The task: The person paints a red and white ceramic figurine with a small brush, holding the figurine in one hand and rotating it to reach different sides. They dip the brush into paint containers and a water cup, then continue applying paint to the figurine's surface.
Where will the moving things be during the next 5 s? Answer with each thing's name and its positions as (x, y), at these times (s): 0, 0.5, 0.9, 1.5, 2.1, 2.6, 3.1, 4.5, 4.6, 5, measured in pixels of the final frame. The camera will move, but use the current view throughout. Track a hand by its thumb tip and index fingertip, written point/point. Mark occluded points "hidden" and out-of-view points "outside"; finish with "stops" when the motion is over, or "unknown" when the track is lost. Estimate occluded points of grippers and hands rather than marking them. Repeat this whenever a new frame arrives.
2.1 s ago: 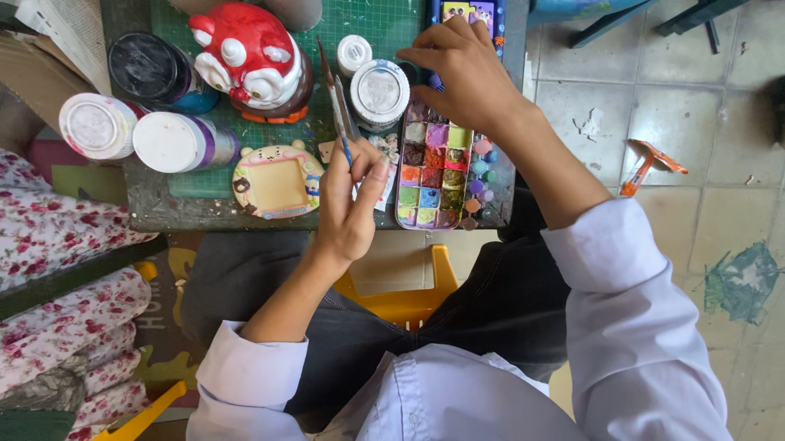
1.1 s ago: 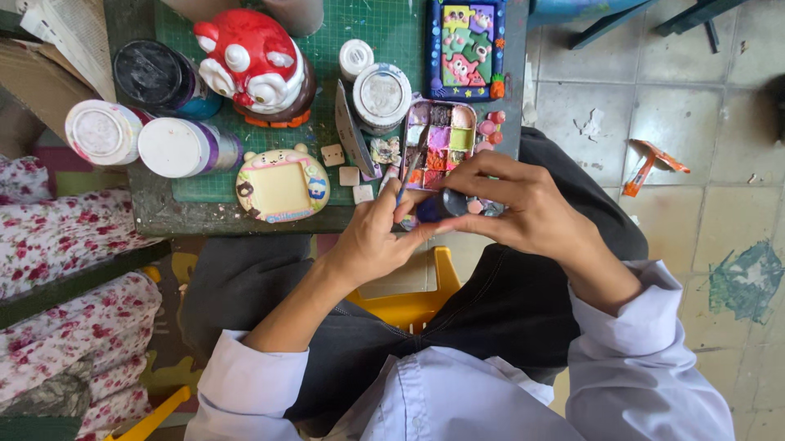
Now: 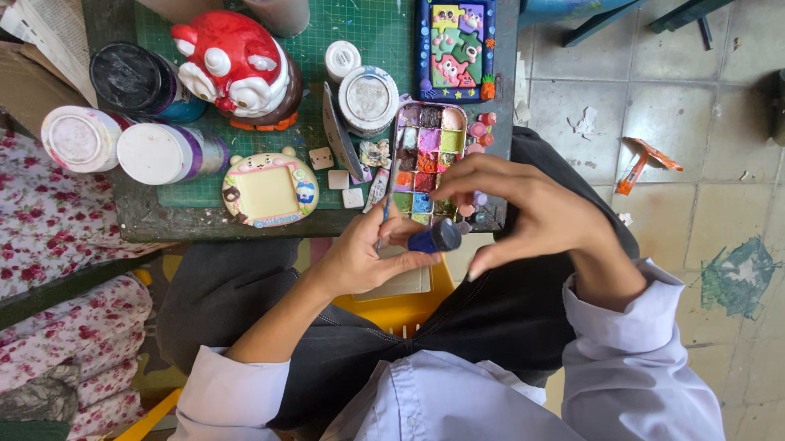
thin blue-handled paintbrush: (391, 184) (392, 185) (379, 182) (401, 206) (520, 127) (459, 164) (460, 161) (460, 155) stops
small blue paint bottle: (426, 241) (430, 254) (422, 259) (440, 262) (471, 272) (474, 301) stops
black bottle cap: (446, 235) (491, 211) (475, 81) (460, 75) stops
left hand: (428, 262)/(389, 236) (418, 272)/(388, 243) (421, 274)/(376, 234) (434, 282)/(407, 238) (465, 297)/(469, 245) (468, 322)/(483, 294) stops
right hand: (469, 267)/(442, 207) (495, 230)/(482, 194) (466, 105)/(480, 65) (442, 190)/(430, 171) (492, 178)/(486, 171) (466, 169)/(462, 156) (465, 167)/(461, 153) (470, 157)/(470, 148) stops

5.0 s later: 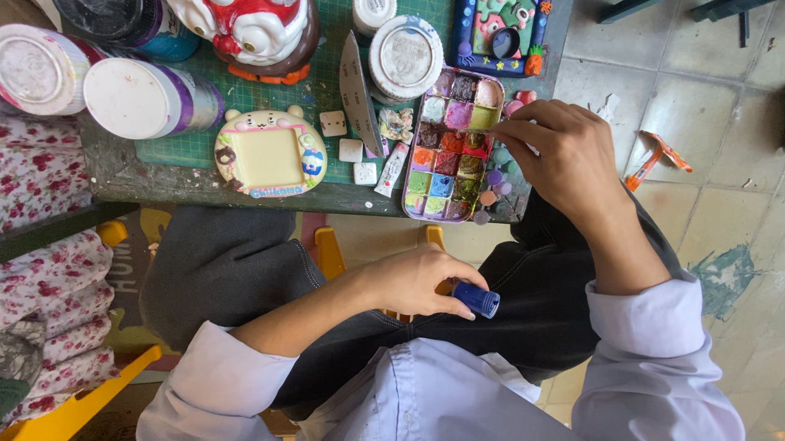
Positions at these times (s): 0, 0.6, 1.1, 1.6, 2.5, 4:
thin blue-handled paintbrush: (485, 131) (502, 136) (493, 135) (490, 141) (484, 148) (530, 143)
small blue paint bottle: (476, 298) (476, 299) (478, 301) (476, 301) (475, 298) (457, 262)
left hand: (468, 319)/(484, 291) (468, 318)/(482, 291) (470, 320)/(485, 292) (469, 319)/(484, 292) (467, 317)/(481, 291) (456, 281)/(465, 253)
right hand: (499, 137)/(501, 128) (511, 139)/(515, 131) (502, 139)/(508, 125) (500, 143)/(505, 133) (501, 156)/(499, 147) (511, 143)/(521, 133)

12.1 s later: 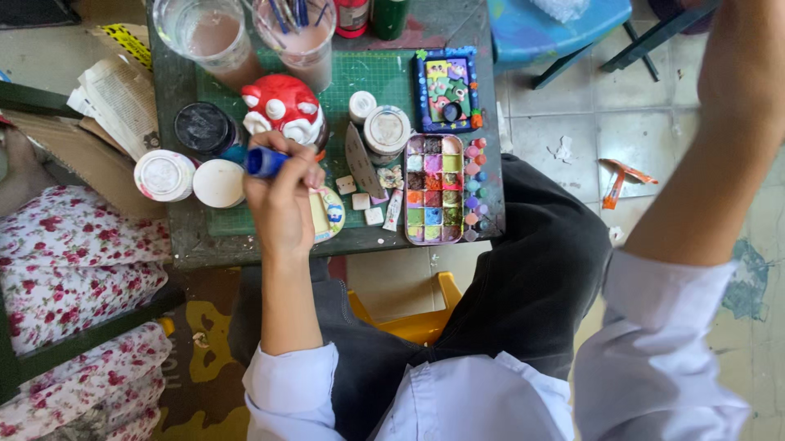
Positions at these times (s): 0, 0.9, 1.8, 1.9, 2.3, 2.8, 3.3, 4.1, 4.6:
thin blue-handled paintbrush: hidden (466, 151) (473, 178) (472, 179) (462, 197) (451, 206) (446, 205) (446, 209) (439, 209)
small blue paint bottle: (266, 163) (398, 212) (393, 189) (392, 189) (360, 204) (368, 211) (358, 207) (355, 203) (347, 202)
crumpled paint-stained tissue: (390, 178) (390, 178) (393, 172) (393, 172) (405, 178) (421, 186) (418, 197) (412, 193) (408, 192)
left hand: (311, 155)/(285, 148) (391, 218)/(378, 188) (377, 199)/(379, 183) (377, 197)/(380, 183) (397, 198)/(370, 193) (417, 209)/(383, 200) (419, 218)/(379, 202) (416, 214)/(377, 197) (409, 212)/(369, 198)
right hand: (687, 24)/(684, 29) (482, 188)/(479, 183) (494, 210)/(485, 209) (494, 209)/(485, 209) (496, 212)/(492, 211) (487, 214)/(483, 210) (483, 220)/(482, 207) (479, 218)/(494, 226) (479, 227)/(487, 222)

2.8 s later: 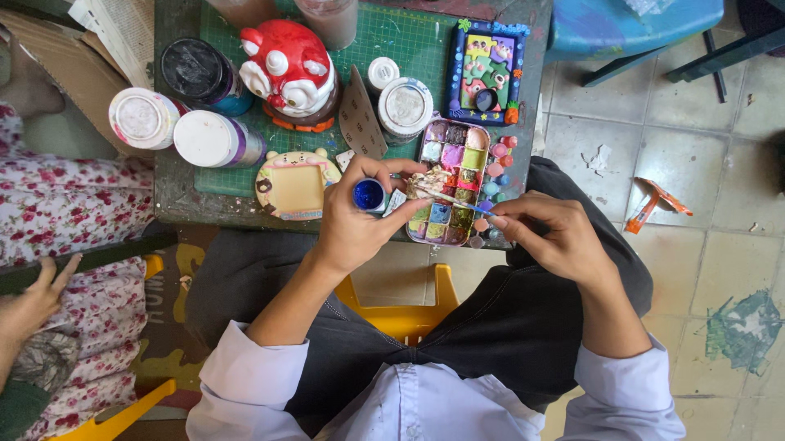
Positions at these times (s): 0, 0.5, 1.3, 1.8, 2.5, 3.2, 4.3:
thin blue-handled paintbrush: (461, 203) (456, 203) (454, 208) (448, 206) (460, 213) (499, 214) (476, 212)
small blue paint bottle: (369, 195) (360, 188) (357, 183) (348, 181) (346, 188) (322, 188) (336, 185)
crumpled paint-stained tissue: (428, 184) (423, 195) (417, 190) (412, 188) (410, 195) (395, 186) (411, 185)
left hand: (423, 202)/(387, 186) (423, 213)/(383, 187) (420, 207)/(382, 181) (414, 204)/(373, 180) (410, 211)/(366, 186) (390, 204)/(343, 181) (404, 215)/(360, 179)
right hand: (499, 221)/(495, 215) (493, 227)/(495, 213) (488, 225)/(503, 237) (486, 235)/(496, 232) (507, 226)/(506, 224) (542, 223)/(543, 225) (524, 223)/(526, 223)

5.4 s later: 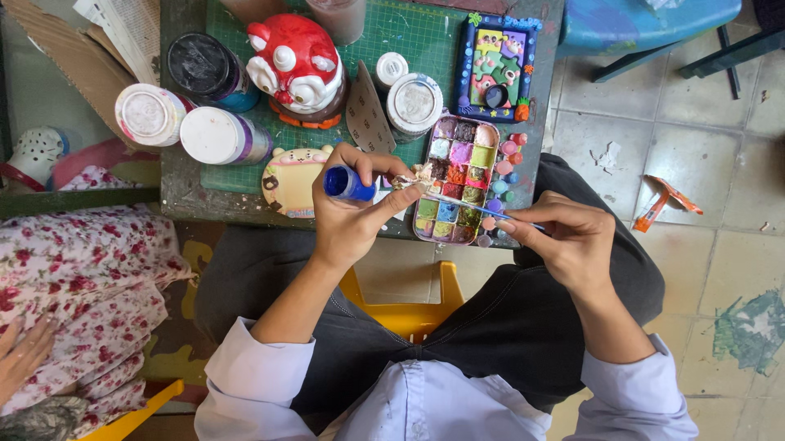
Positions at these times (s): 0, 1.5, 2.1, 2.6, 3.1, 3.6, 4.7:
small blue paint bottle: (348, 184) (332, 178) (344, 179) (347, 185) (355, 189) (362, 186) (352, 186)
left hand: (413, 192)/(369, 180) (399, 182)/(354, 171) (414, 202)/(369, 173) (415, 201)/(372, 178) (417, 202)/(376, 185) (409, 185)/(378, 176) (420, 209)/(376, 175)
right hand: (507, 226)/(510, 211) (519, 218)/(520, 213) (518, 219)/(520, 212) (518, 215)/(522, 209) (513, 219)/(520, 209) (509, 218)/(511, 212) (519, 215)/(519, 214)

